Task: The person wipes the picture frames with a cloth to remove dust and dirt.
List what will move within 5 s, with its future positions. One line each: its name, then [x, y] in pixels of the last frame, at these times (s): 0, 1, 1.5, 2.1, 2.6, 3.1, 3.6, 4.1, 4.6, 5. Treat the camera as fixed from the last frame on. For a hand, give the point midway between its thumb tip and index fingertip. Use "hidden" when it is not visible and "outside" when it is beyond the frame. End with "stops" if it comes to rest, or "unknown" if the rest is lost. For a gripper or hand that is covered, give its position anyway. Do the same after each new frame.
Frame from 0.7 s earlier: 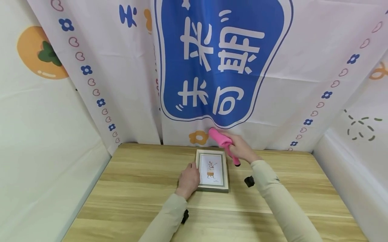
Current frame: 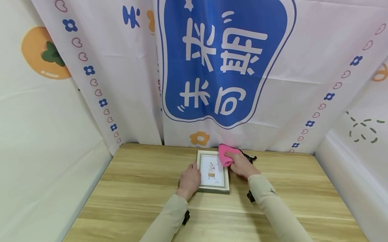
pink cloth with black trim: [228, 154] [225, 154] [221, 154] [216, 154] [211, 152] [204, 152] [199, 151] [196, 153] [202, 151] [218, 145]
right hand: [223, 157] [216, 160] [212, 160] [209, 162] [203, 158] [197, 157] [192, 153] [192, 158] [197, 147] [215, 144]

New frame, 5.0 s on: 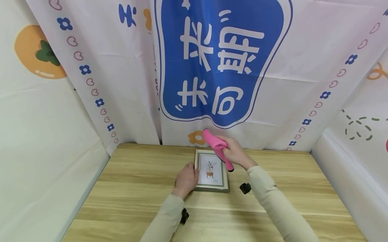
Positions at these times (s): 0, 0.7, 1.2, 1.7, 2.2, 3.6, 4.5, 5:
pink cloth with black trim: [216, 145] [219, 154] [217, 155] [210, 156] [202, 157] [222, 154] [208, 162] [200, 164]
left hand: [191, 169] [191, 173] [191, 175] stops
right hand: [213, 143] [216, 153] [210, 164] [204, 162] [198, 162] [218, 154] [202, 170] [194, 167]

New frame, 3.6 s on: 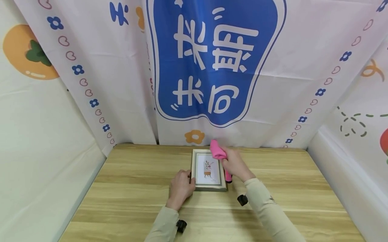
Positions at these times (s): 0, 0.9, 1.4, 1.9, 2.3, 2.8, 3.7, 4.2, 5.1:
pink cloth with black trim: [218, 153] [204, 162] [196, 163] [196, 164] [203, 166] [225, 158] [219, 168] [211, 170] [198, 170]
right hand: [214, 153] [199, 169] [191, 166] [192, 168] [200, 167] [223, 157] [212, 175] [205, 177] [193, 172]

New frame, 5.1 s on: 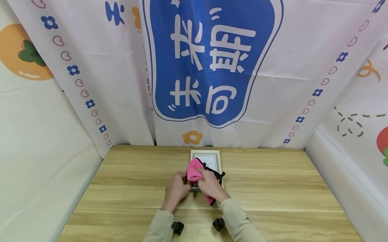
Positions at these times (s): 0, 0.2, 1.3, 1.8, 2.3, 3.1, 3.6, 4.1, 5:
pink cloth with black trim: [196, 171] [196, 172] [222, 147] [212, 154] [206, 154] [194, 158] [203, 156] [221, 149] [213, 161]
right hand: [191, 173] [190, 175] [219, 146] [206, 161] [200, 164] [190, 161] [198, 152] [217, 145] [207, 167]

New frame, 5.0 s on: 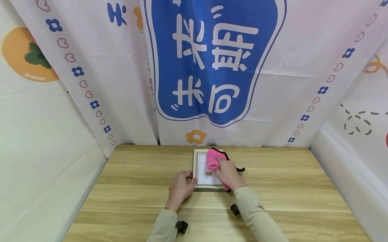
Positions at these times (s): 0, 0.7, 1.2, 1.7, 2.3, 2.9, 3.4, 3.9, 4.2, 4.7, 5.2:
pink cloth with black trim: [216, 160] [204, 161] [200, 161] [197, 164] [220, 153] [218, 171] [211, 172] [202, 171] [198, 170] [217, 168] [234, 184]
right hand: [211, 167] [201, 169] [195, 169] [193, 166] [218, 150] [213, 175] [205, 180] [196, 175] [195, 177] [213, 162] [232, 181]

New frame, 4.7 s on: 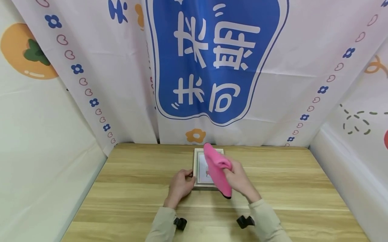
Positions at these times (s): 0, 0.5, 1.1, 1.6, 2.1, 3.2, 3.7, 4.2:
pink cloth with black trim: [217, 167] [234, 183] [229, 188] [220, 188] [210, 187] [249, 169] [235, 184] [228, 185]
right hand: [213, 161] [232, 180] [221, 193] [212, 194] [201, 193] [243, 166] [226, 188] [217, 191]

